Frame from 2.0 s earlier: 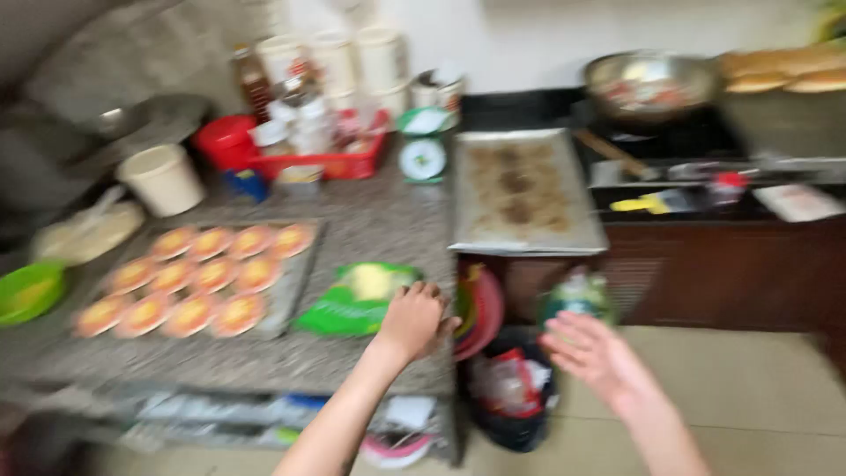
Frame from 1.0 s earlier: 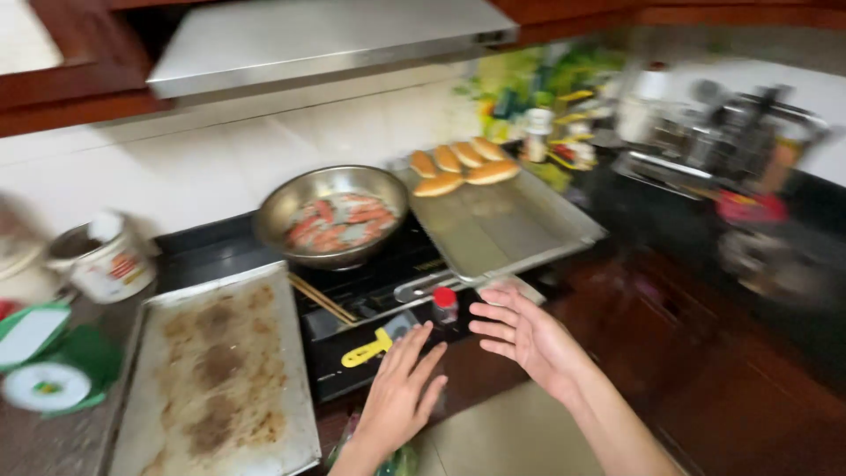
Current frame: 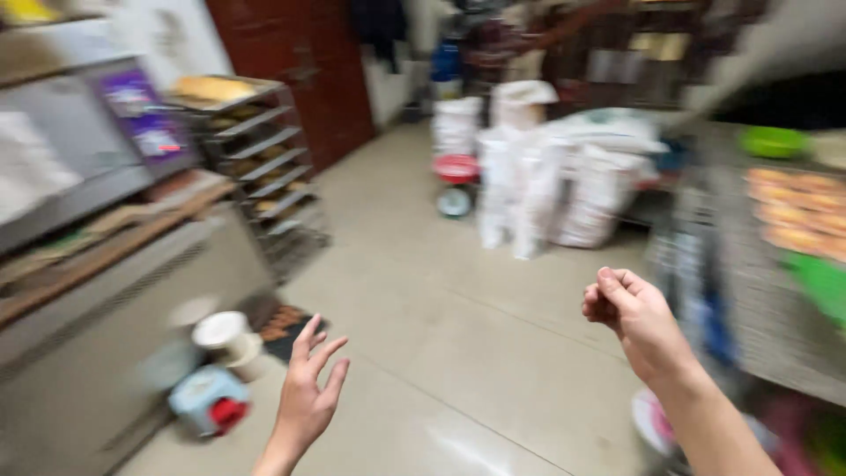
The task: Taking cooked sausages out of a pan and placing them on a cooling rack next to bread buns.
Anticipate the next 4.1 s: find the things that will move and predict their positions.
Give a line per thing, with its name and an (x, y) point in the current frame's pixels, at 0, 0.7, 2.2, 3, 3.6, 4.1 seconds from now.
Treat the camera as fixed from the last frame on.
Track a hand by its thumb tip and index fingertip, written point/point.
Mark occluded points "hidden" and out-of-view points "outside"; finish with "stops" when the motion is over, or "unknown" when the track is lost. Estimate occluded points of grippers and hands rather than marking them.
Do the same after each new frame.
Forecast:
steel oven door: (66, 165) (66, 165) (72, 152) outside outside outside
left hand: (346, 366)/(346, 342) (133, 315)/(124, 305) (43, 267)/(60, 265) (29, 238)/(43, 234) outside outside
right hand: (606, 274)/(599, 287) (324, 165)/(321, 179) (246, 203)/(233, 184) (227, 180)/(212, 158) (141, 169)/(128, 155) (142, 172)/(127, 152)

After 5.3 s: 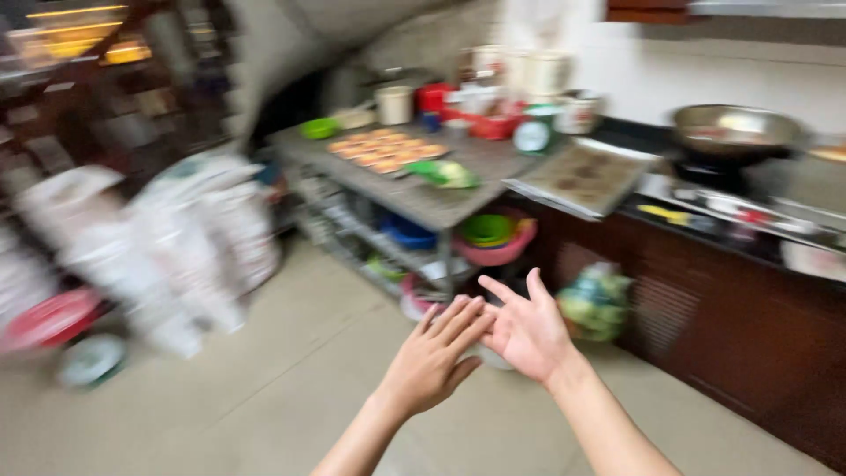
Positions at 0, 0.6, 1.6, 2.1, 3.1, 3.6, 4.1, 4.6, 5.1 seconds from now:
wooden chopsticks: hidden (555, 140) (634, 164) (667, 124) (645, 109) (725, 98) (718, 118) (721, 97) (712, 91)
scored red sausage: hidden hidden (696, 158) (696, 158) (696, 158) (696, 158) (696, 157) (716, 122) (703, 107)
left hand: (478, 362)/(488, 313) (506, 264)/(505, 250) (610, 216)/(620, 202) (638, 158)/(636, 159) (620, 121)/(618, 128) (720, 103)/(708, 115) (712, 132)/(700, 137) (707, 111)/(696, 118) (691, 105)/(685, 115)
right hand: (536, 267)/(478, 275) (757, 263)/(733, 269) (765, 149)/(750, 155) (790, 126)/(777, 132) (810, 123)/(794, 130) (831, 135)/(813, 142) outside/(845, 162) (837, 150)/(818, 154) (805, 136)/(788, 142)

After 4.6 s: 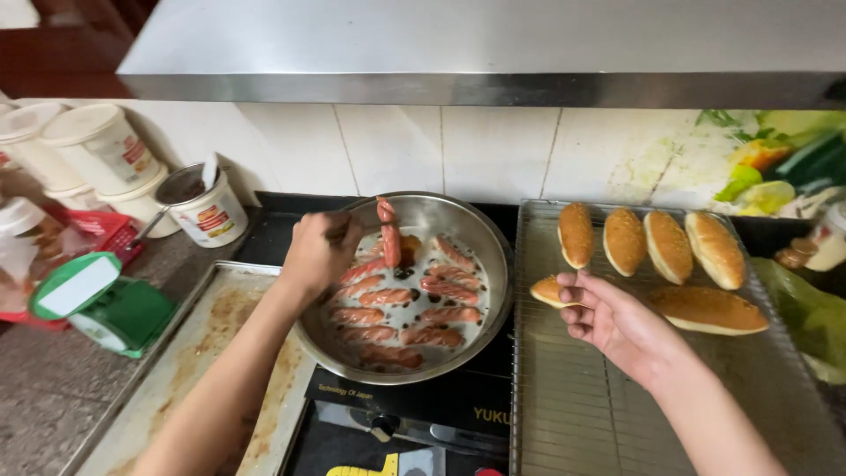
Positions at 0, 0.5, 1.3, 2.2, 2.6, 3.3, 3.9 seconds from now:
wooden chopsticks: (354, 231) (279, 320) (302, 374) (302, 366) (281, 358) (281, 363) (304, 378)
scored red sausage: (389, 231) (331, 259) (348, 290) (342, 288) (333, 286) (322, 290) (338, 300)
left hand: (359, 228)/(348, 245) (281, 302)/(288, 314) (300, 346)/(309, 350) (294, 346)/(304, 354) (284, 338)/(293, 347) (293, 346)/(296, 347) (307, 350)/(309, 365)
right hand: (582, 273)/(558, 278) (529, 262)/(509, 270) (561, 274)/(540, 279) (572, 265)/(549, 269) (556, 268)/(533, 273) (564, 287)/(540, 292) (580, 285)/(556, 288)

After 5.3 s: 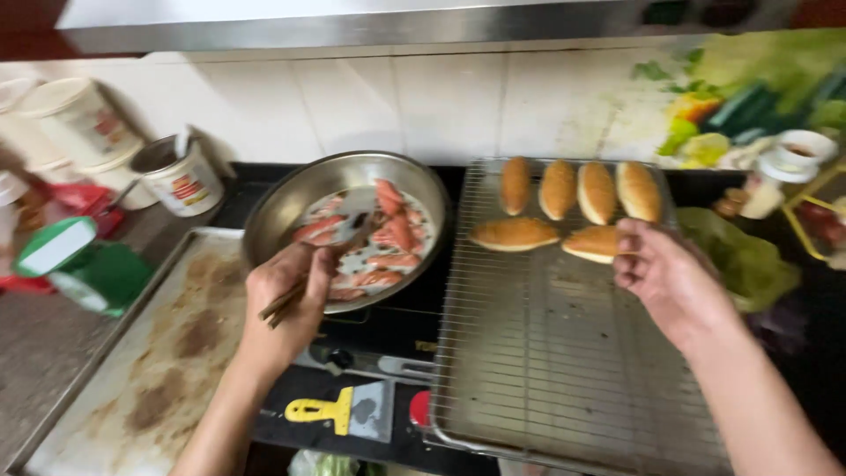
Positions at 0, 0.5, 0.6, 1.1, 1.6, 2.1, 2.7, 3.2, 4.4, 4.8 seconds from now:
wooden chopsticks: (324, 268) (611, 262) (625, 262) (635, 263) (650, 269) (656, 268) (652, 254) (383, 200) (372, 231) (320, 221)
scored red sausage: (394, 212) (678, 303) (682, 303) (677, 300) (686, 300) (681, 298) (693, 297) (670, 294) stops
scored red sausage: hidden hidden hidden hidden hidden hidden hidden (420, 221) (400, 215) (369, 185)
left hand: (328, 255)/(333, 263) (596, 243)/(607, 263) (612, 240)/(619, 261) (638, 240)/(635, 269) (658, 249)/(645, 276) (660, 250)/(655, 281) (653, 229)/(648, 254) (391, 193)/(385, 208) (374, 271)/(344, 263) (320, 220)/(325, 221)
right hand: (640, 230)/(622, 228) (842, 305)/(819, 301) outside/(826, 311) (829, 309)/(803, 307) (804, 293)/(779, 292) (795, 298)/(768, 297) (803, 289)/(782, 291) (667, 228)/(648, 228) (598, 237)/(578, 238) (583, 232)/(565, 234)

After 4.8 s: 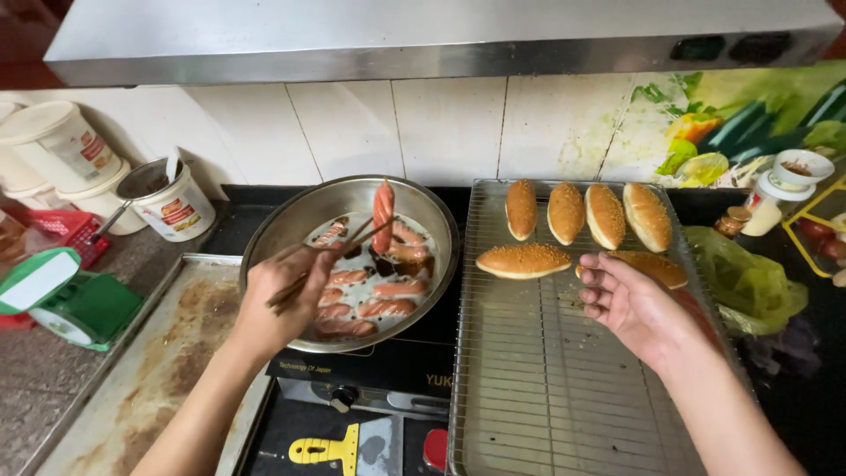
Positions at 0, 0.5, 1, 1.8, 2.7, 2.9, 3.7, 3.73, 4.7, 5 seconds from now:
wooden chopsticks: (330, 259) (285, 300) (261, 328) (248, 331) (235, 329) (227, 332) (226, 325) (227, 326) (238, 322) (242, 329)
scored red sausage: (382, 218) (325, 242) (298, 261) (284, 266) (268, 267) (261, 266) (259, 263) (260, 264) (272, 260) (276, 266)
left hand: (330, 259)/(334, 258) (270, 303)/(284, 308) (248, 330)/(265, 330) (236, 331)/(250, 337) (222, 333)/(240, 338) (217, 329)/(233, 338) (220, 330)/(230, 328) (221, 329)/(231, 328) (229, 326)/(239, 320) (233, 336)/(243, 332)
right hand: (604, 262)/(583, 262) (574, 252)/(556, 255) (552, 256)/(535, 259) (535, 256)/(519, 260) (513, 247)/(499, 252) (503, 245)/(490, 249) (494, 247)/(480, 254) (495, 248)/(481, 255) (518, 255)/(503, 260) (523, 263)/(509, 267)

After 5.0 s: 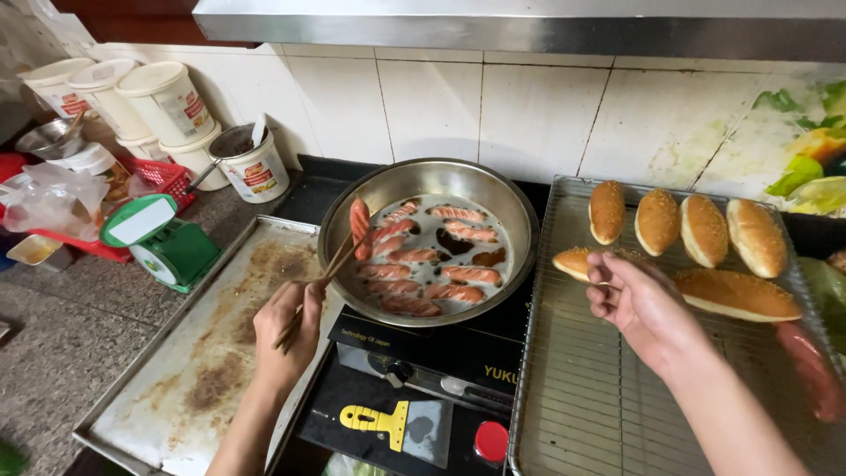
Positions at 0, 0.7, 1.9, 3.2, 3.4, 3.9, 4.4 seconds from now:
wooden chopsticks: (321, 284) (331, 292) (687, 324) (366, 232) (353, 242) (366, 227) (390, 234)
scored red sausage: (360, 229) (366, 237) (765, 352) (777, 364) stops
left hand: (314, 289)/(322, 287) (322, 300)/(327, 303) (665, 300)/(678, 322) (387, 228)/(382, 227) (374, 243)/(370, 242) (382, 230)/(367, 233) (395, 235)/(381, 238)
right hand: (607, 260)/(590, 262) (633, 261)/(611, 267) outside (661, 266)/(660, 252) (609, 262)/(608, 248) (608, 269)/(603, 259) (608, 270)/(600, 260)

